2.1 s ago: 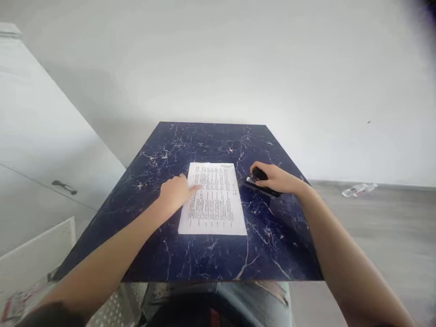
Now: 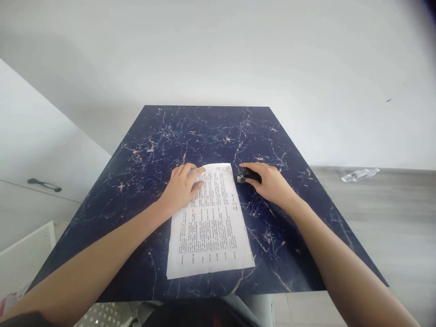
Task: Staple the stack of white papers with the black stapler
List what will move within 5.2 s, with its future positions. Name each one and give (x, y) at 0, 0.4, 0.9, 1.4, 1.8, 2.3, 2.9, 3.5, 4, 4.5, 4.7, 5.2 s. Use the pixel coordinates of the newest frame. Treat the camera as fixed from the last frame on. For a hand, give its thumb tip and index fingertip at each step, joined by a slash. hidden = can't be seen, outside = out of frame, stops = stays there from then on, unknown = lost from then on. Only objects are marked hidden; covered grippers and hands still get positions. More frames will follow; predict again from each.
black stapler with orange button: (251, 177) (249, 177) (248, 179) (247, 176) (246, 176) (246, 177) (246, 178) (246, 178) (245, 178) (243, 179) (241, 179) (250, 178)
right hand: (249, 178)/(239, 164) (248, 178)/(237, 167) (246, 180)/(234, 168) (246, 170)/(238, 169) (249, 168)/(240, 170) (247, 169)/(240, 174) (245, 171)/(239, 177) (244, 171)/(239, 179) (243, 171)/(239, 178) (243, 175)/(237, 182) (242, 178)/(236, 183) (248, 180)/(240, 172)

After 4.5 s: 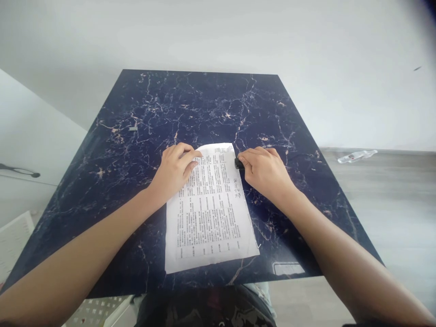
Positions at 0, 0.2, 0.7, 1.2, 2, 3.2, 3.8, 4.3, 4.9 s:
black stapler with orange button: (245, 163) (243, 164) (253, 162) (259, 155) (262, 155) (213, 160) (213, 163) (213, 162) (218, 158)
left hand: (194, 162)/(202, 158) (194, 162)/(203, 158) (200, 169)/(203, 159) (198, 169)/(201, 159) (210, 194)/(217, 172) (184, 155)/(192, 148) (183, 154)/(191, 151) (178, 151)/(186, 150) (154, 138)/(178, 143)
right hand: (246, 158)/(239, 167) (245, 162)/(237, 168) (252, 165)/(243, 155) (263, 157)/(256, 150) (270, 162)/(264, 148) (219, 169)/(217, 157) (236, 151)/(225, 153) (228, 155)/(221, 156) (223, 169)/(223, 155)

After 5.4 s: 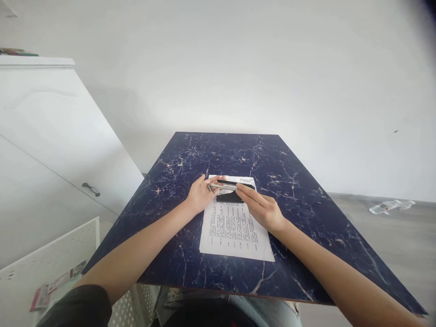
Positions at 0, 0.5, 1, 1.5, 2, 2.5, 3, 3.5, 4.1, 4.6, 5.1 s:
short silver block of staples: hidden hidden hidden hidden hidden hidden (184, 170) (192, 165) hidden hidden hidden
left hand: (208, 174)/(220, 177) (205, 176)/(204, 181) (213, 186)/(220, 184) (230, 193)/(228, 188) (234, 201)/(236, 192) (178, 170)/(180, 162) (184, 173)/(189, 169) (195, 166)/(197, 170) (200, 171)/(202, 172) (206, 173)/(208, 174) (216, 196)/(217, 192)
right hand: (249, 200)/(234, 194) (240, 191)/(241, 182) (235, 199)/(235, 192) (240, 200)/(240, 189) (240, 203)/(230, 200) (290, 174)/(289, 169) (290, 178)/(286, 176) (288, 176)/(286, 169) (300, 179)/(297, 174) (297, 179)/(295, 174) (294, 180)/(292, 176)

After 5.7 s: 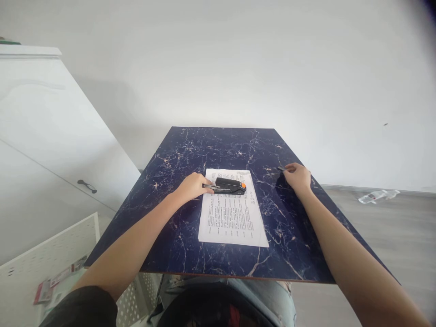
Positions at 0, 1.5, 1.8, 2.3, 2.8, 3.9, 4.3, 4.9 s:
stack of white printed papers: (231, 206) (231, 206) (231, 206) (231, 206) (231, 206) (231, 206) (262, 208) (283, 215)
black stapler with orange button: (229, 186) (229, 186) (229, 186) (230, 186) (230, 186) (230, 186) (263, 190) (283, 196)
left hand: (213, 191)/(213, 186) (200, 190)/(205, 181) (207, 189)/(210, 185) (217, 191)/(215, 186) (220, 193)/(215, 187) (212, 174)/(210, 175) (214, 178)/(212, 183) (214, 179)/(212, 183)
right hand: (286, 172)/(284, 169) (253, 178)/(251, 173) (243, 194)/(240, 180) (241, 194)/(238, 180) (241, 193)/(238, 180) (238, 194)/(236, 187) (274, 201)/(269, 194) (297, 209)/(285, 194)

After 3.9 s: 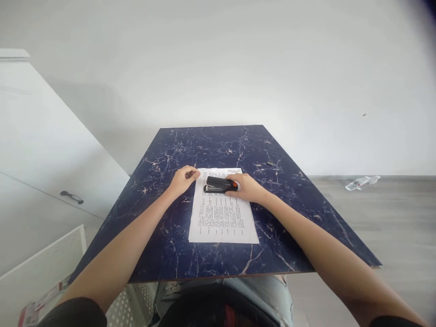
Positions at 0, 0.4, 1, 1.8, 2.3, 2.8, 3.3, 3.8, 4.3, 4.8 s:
stack of white printed papers: (221, 204) (252, 205) (274, 210) (273, 209) (273, 209) (273, 209) (273, 209) (273, 209) (197, 208) (163, 209)
black stapler with orange button: (221, 185) (254, 187) (274, 191) (277, 191) (277, 191) (277, 191) (277, 191) (271, 190) (209, 190) (176, 190)
left hand: (201, 175)/(200, 176) (204, 178)/(203, 183) (204, 179)/(203, 184) (209, 194)/(192, 197) (208, 193)/(192, 195) (207, 192)/(192, 195) (207, 193)/(193, 196) (242, 245)/(224, 242) (243, 312)/(231, 308) (241, 314)/(231, 309)
right hand: (229, 192)/(226, 186) (264, 196)/(259, 190) (286, 202)/(274, 188) (290, 163)/(295, 170) (291, 163)/(295, 170) (288, 164)/(293, 170) (299, 178)/(284, 175) (282, 193)/(271, 190) (214, 192)/(208, 190) (183, 185)/(178, 181)

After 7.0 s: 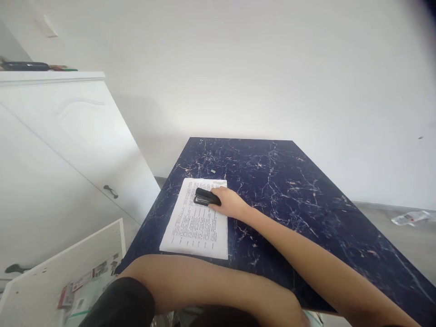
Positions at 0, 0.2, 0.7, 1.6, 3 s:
stack of white printed papers: (198, 216) (210, 216) (239, 217) stops
black stapler with orange button: (208, 198) (220, 198) (248, 198) (279, 196) (272, 194)
left hand: outside outside (228, 156)/(230, 172) (237, 184)/(238, 179) (235, 183)/(237, 182)
right hand: (210, 206)/(213, 200) (226, 204)/(228, 201) (257, 202)/(259, 200) (285, 198)/(280, 192) (274, 192)/(262, 185)

